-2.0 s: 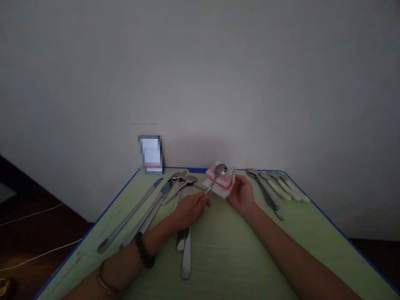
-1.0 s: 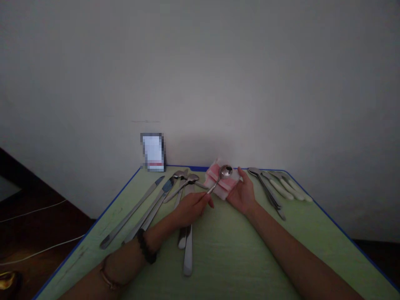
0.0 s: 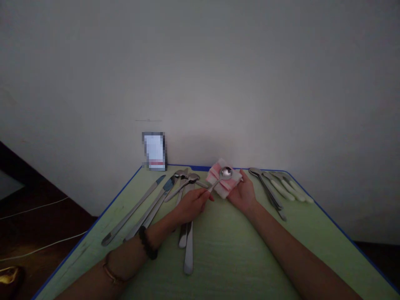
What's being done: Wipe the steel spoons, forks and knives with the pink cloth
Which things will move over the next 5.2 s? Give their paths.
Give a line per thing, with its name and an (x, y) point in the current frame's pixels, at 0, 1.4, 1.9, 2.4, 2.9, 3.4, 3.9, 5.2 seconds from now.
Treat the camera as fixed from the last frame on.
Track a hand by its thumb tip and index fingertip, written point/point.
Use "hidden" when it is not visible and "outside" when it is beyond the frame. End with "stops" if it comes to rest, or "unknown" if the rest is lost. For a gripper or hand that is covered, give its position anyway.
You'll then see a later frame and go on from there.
right hand: (236, 168)/(226, 167) (228, 169)/(223, 167) (228, 169)/(222, 168) (230, 167)/(224, 168) (232, 168)/(226, 165) (227, 169)/(223, 169) (223, 171)/(223, 176) (226, 170)/(223, 176)

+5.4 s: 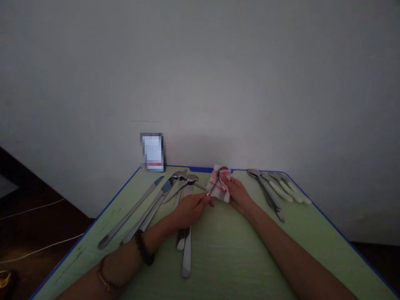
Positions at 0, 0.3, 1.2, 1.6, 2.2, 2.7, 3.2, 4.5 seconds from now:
small steel spoon: (212, 189) (214, 192) (212, 189) (212, 190) (208, 189) (195, 187) (198, 194) (202, 188)
pink and white cloth: (219, 183) (224, 180) (224, 181) (223, 182) (220, 183) (217, 201) (223, 227) hidden
left hand: (209, 195)/(212, 206) (211, 200)/(213, 209) (207, 193)/(202, 205) (208, 200)/(205, 207) (206, 193)/(194, 206) (195, 177)/(188, 195) (201, 182)/(192, 202) (192, 181)/(194, 195)
right hand: (220, 174)/(220, 182) (224, 170)/(224, 172) (224, 173)/(226, 174) unknown

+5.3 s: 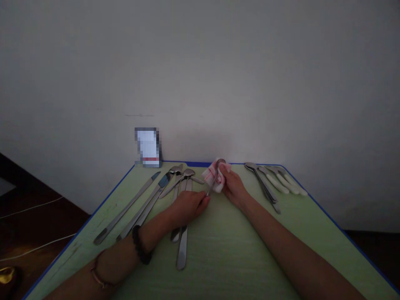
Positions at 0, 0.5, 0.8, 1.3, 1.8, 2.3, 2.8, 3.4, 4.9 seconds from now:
small steel spoon: (211, 187) (213, 190) (211, 189) (213, 189) (210, 184) (224, 155) (231, 131) (214, 150) (223, 148)
pink and white cloth: (216, 176) (223, 170) (214, 175) (222, 172) (214, 177) (225, 150) (230, 137) (217, 151) (240, 151)
left hand: (207, 197)/(203, 203) (208, 198)/(204, 207) (207, 198)/(203, 206) (209, 199)/(204, 208) (208, 193)/(205, 204) (210, 182)/(208, 191) (218, 134)/(214, 147) (211, 133)/(206, 156) (224, 154)/(216, 153)
right hand: (220, 164)/(216, 170) (228, 161)/(223, 171) (216, 164)/(214, 175) (223, 162)/(221, 167) (215, 167)/(213, 175) (225, 138)/(222, 150) (227, 130)/(223, 136) (215, 150)/(216, 157) (226, 148)/(224, 157)

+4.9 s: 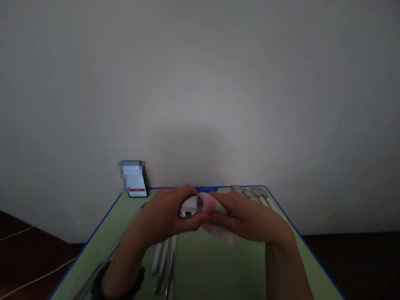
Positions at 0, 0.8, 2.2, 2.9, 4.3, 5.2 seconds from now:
small steel spoon: (201, 206) (197, 205) (201, 212) (201, 215) (198, 215) (204, 219)
pink and white cloth: (215, 214) (213, 212) (220, 220) (221, 220) (225, 221) (225, 223)
left hand: (202, 212)/(196, 206) (199, 207)/(188, 201) (214, 232)/(202, 209) (214, 236)/(206, 212) (194, 219)/(188, 209) (194, 224)/(203, 221)
right hand: (201, 217)/(202, 217) (204, 214)/(203, 215) (204, 221)/(207, 225) (206, 224)/(209, 228) (213, 217)/(218, 222) (206, 223)/(210, 228)

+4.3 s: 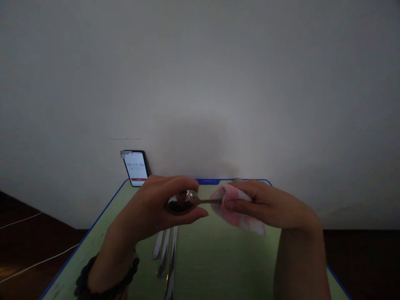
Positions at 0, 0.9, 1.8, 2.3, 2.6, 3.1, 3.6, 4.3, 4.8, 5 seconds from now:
small steel spoon: (206, 201) (213, 205) (209, 200) (212, 201) (212, 202) (212, 202) (212, 200) stops
pink and white cloth: (234, 208) (236, 210) (246, 205) (237, 209) (235, 208) (234, 208) (238, 206) (235, 205) stops
left hand: (201, 205)/(196, 195) (202, 210)/(212, 207) (193, 202)/(194, 198) (202, 205)/(203, 198) (206, 206)/(207, 199) (209, 207)/(208, 200) (208, 201)/(195, 200) (213, 204)/(205, 205) (215, 204)/(209, 205) (209, 201)/(202, 203)
right hand: (223, 204)/(226, 210) (216, 208)/(218, 215) (234, 199)/(242, 209) (222, 206)/(231, 214) (217, 209)/(226, 213) (217, 206)/(224, 212) (225, 203)/(229, 211) (217, 206)/(226, 211) (216, 206)/(223, 211) (218, 205)/(226, 211)

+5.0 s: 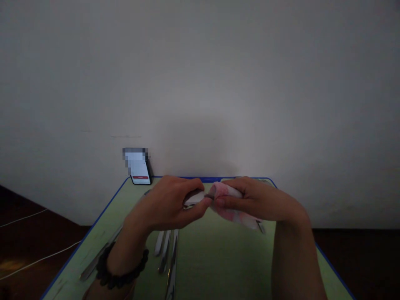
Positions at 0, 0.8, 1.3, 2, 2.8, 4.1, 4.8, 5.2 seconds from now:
small steel spoon: (208, 196) (206, 194) (204, 194) (198, 189) (195, 186) (198, 193) (202, 186) (202, 175)
pink and white cloth: (229, 203) (223, 201) (230, 200) (236, 194) (212, 194) (221, 204) (220, 199) (234, 189)
left hand: (206, 197)/(200, 200) (207, 197)/(200, 199) (198, 189)/(187, 199) (189, 182)/(171, 200) (192, 179)/(175, 197) (192, 191)/(193, 190) (197, 186)/(196, 185) (196, 172)/(185, 149)
right hand: (214, 202)/(222, 208) (209, 200)/(215, 205) (217, 196)/(223, 205) (228, 194)/(225, 197) (206, 195)/(207, 202) (211, 201)/(215, 206) (209, 196)/(215, 202) (222, 182)/(222, 191)

